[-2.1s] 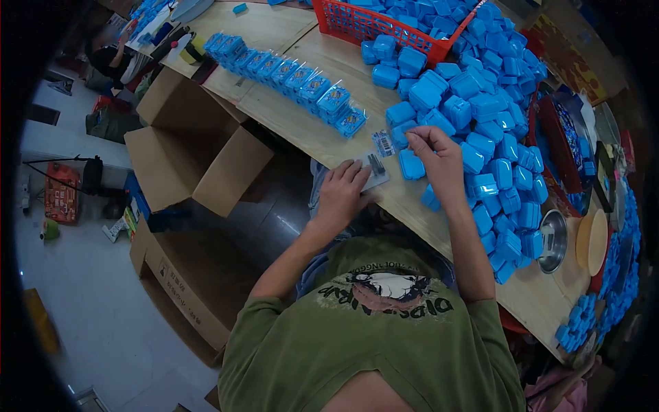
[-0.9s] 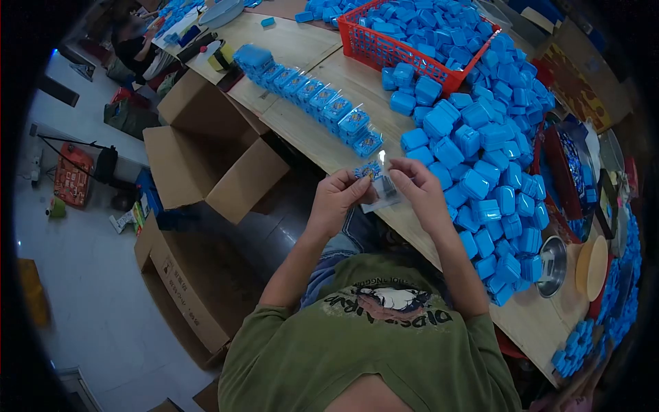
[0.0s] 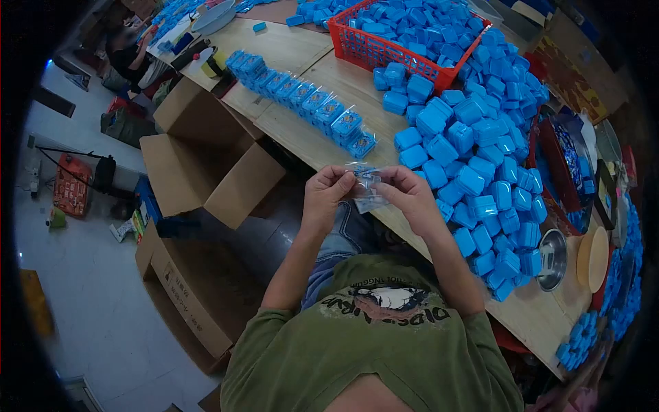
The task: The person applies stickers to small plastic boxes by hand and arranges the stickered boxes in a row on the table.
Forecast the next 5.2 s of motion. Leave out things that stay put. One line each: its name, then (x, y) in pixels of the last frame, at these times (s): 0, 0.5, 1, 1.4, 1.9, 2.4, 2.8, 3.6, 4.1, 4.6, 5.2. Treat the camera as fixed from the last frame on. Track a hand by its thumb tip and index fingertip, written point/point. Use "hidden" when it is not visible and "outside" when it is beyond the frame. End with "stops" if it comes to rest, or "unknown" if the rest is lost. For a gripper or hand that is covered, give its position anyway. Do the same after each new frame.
clear plastic bag with cartoon label: (364, 179) (365, 180) (363, 182) (318, 159) (290, 155) (318, 155) (346, 162) (368, 170) (373, 173) (368, 165) (369, 160)
small blue plastic box: (394, 73) (394, 73) (394, 73) (394, 73) (391, 71) (365, 129) (384, 156) (392, 171) (390, 175) (386, 174) (382, 171)
left hand: (348, 173)/(353, 174) (350, 175)/(347, 168) (351, 187)/(350, 182) (311, 163)/(317, 153) (285, 163)/(287, 150) (307, 160)/(310, 145) (333, 168)/(336, 150) (359, 171)/(360, 155) (369, 172)/(367, 158) (383, 172)/(372, 157) (379, 172)/(378, 164)
right hand: (382, 184)/(376, 180) (380, 180)/(379, 173) (375, 178)/(373, 170) (376, 105)/(392, 92) (386, 73)/(397, 57) (367, 147)/(363, 112) (385, 177)/(379, 140) (395, 190)/(389, 150) (396, 192)/(388, 157) (388, 191)/(394, 153) (404, 179)/(399, 185)

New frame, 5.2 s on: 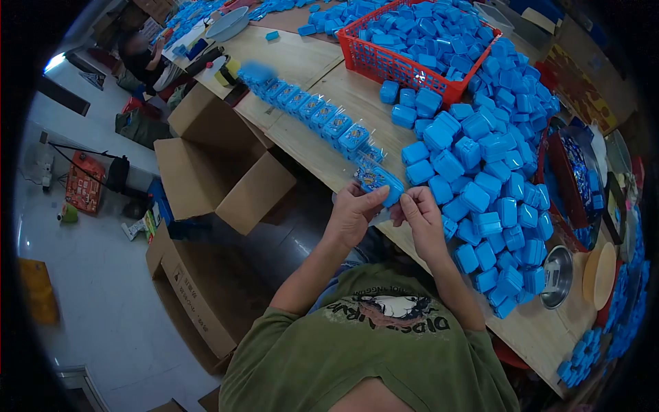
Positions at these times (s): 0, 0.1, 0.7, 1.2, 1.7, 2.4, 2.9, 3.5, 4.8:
clear plastic bag with cartoon label: (373, 177) (374, 178) (378, 182) (367, 190) (357, 198) (313, 117) (268, 78) stops
small blue plastic box: (385, 187) (385, 186) (380, 183) (365, 190) (355, 198) (311, 117) (267, 79) stops
left hand: (381, 189)/(382, 180) (385, 191)/(385, 181) (389, 195)/(387, 189) (374, 206)/(377, 193) (360, 214)/(366, 199) (314, 196)/(327, 186) (294, 203)/(308, 197) (300, 199)/(311, 194) (359, 197)/(362, 191)
right hand: (406, 197)/(402, 202) (407, 196)/(401, 200) (402, 201)/(399, 204) (377, 218)/(392, 164) (361, 221)/(351, 157) (302, 139)/(320, 77) (258, 96)/(282, 55) (258, 95)/(283, 55) (389, 176)/(388, 157)

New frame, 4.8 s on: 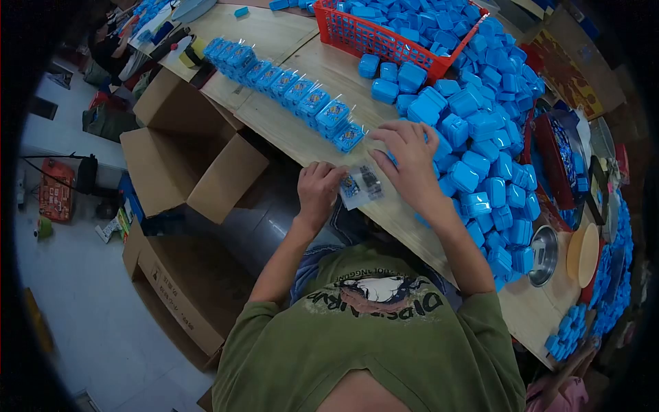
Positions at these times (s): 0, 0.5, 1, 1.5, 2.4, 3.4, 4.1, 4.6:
clear plastic bag with cartoon label: (356, 184) (358, 163) (352, 168) (347, 168) (350, 175) (297, 158) (287, 154) (339, 165)
small blue plastic box: (369, 66) (369, 66) (369, 66) (369, 66) (369, 66) (368, 63) (347, 55) (385, 155)
left hand: (340, 179)/(343, 172) (347, 165)/(345, 161) (337, 164)/(338, 164) (325, 159)/(332, 163) (331, 170)/(329, 171) (285, 163)/(294, 149) (277, 159)/(281, 143) (330, 170)/(336, 150)
right hand: (375, 156)/(375, 135) (366, 156)/(367, 158) (362, 166)/(363, 172) (368, 165)/(361, 170) (353, 179)/(354, 170) (358, 64)/(378, 63) (339, 62)/(348, 42) (392, 176)/(394, 138)

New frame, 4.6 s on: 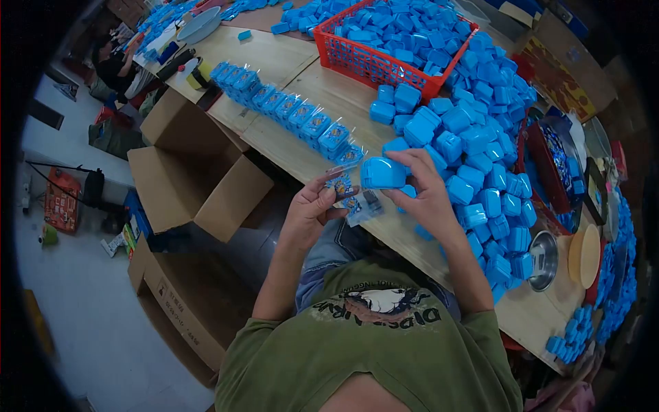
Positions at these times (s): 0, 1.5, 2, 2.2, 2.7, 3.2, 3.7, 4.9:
clear plastic bag with cartoon label: (341, 184) (362, 194) (364, 186) (354, 182) (352, 179) (352, 180) (349, 182) (257, 83)
small blue plastic box: (383, 173) (390, 195) (387, 191) (377, 193) (365, 184) (355, 181) (349, 183) (256, 84)
left hand: (332, 188)/(338, 170) (352, 193)/(356, 177) (357, 194)/(323, 166) (371, 191)/(361, 175) (369, 188)/(365, 182) (367, 190)/(367, 183) (362, 194)/(362, 186) (276, 207)/(288, 198)
right hand: (389, 192)/(390, 157) (396, 210)/(391, 179) (390, 207)/(390, 179) (378, 207)/(389, 177) (386, 201)/(382, 201) (371, 209)/(375, 203) (365, 222)/(375, 203) (246, 98)/(271, 54)

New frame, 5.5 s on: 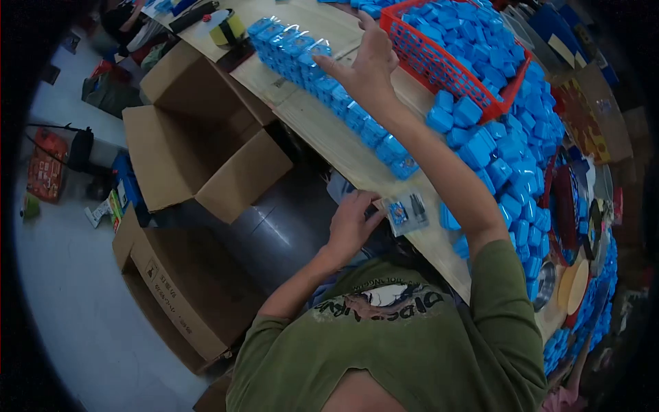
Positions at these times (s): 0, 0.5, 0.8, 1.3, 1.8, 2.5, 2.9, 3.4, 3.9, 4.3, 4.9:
clear plastic bag with cartoon label: (405, 211) (407, 212) (414, 213) (423, 217) (427, 217) (435, 220) (439, 215) (438, 219) (442, 222) (435, 205) (434, 197)
left hand: (384, 217)/(375, 198) (394, 206)/(390, 193) (401, 205)/(399, 198) (409, 202)/(409, 199) (417, 201)/(412, 198) (425, 198)/(422, 195) (424, 194)/(424, 202) (429, 205)/(425, 206) (420, 210)/(419, 212) (413, 197)/(416, 185) (422, 206)/(414, 178)
right hand: (321, 62)/(366, 17) (450, 185)/(485, 150) (461, 205)/(489, 174) (459, 214)/(471, 195) (439, 206)/(445, 194) (450, 207)/(451, 201) (449, 206)/(442, 210) (443, 212)/(443, 210) (444, 218)/(442, 217) (484, 194)/(499, 175) (472, 203)/(488, 183)

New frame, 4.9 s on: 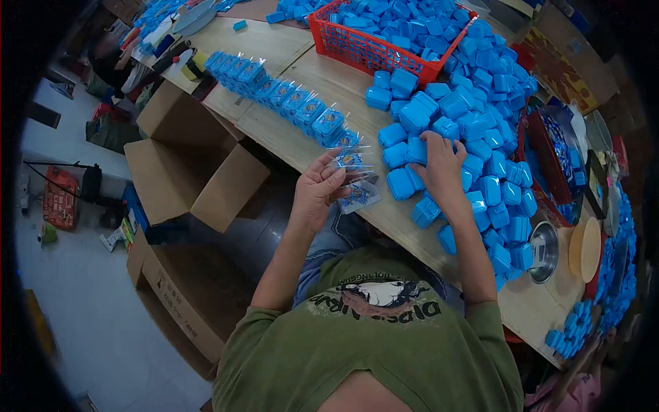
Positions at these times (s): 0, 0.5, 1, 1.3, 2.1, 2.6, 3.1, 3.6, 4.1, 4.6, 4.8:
clear plastic bag with cartoon label: (351, 162) (358, 167) (359, 170) (359, 168) (364, 169) (358, 153) (349, 150) (351, 152) (361, 159) (331, 168) (314, 165)
small blue plastic box: (417, 150) (397, 166) (398, 170) (398, 170) (387, 172) (382, 167) (372, 164) (369, 161) (363, 160) (327, 168) (308, 165)
left hand: (342, 172)/(337, 150) (344, 177)/(342, 153) (345, 178)/(344, 152) (343, 177)/(343, 152) (357, 176)/(354, 150) (355, 167)/(340, 149) (361, 163)/(355, 155) (369, 169)/(364, 160) (371, 174)/(370, 169) (336, 183)/(342, 171) (316, 181)/(323, 169)
right hand: (414, 166)/(421, 139) (386, 185)/(401, 149) (390, 186)/(399, 154) (391, 187)/(400, 155) (399, 183)/(388, 153) (388, 183)/(384, 149) (389, 173)/(389, 174) (398, 168)/(388, 174) (393, 170)/(383, 179) (348, 194)/(352, 130) (322, 195)/(306, 124)

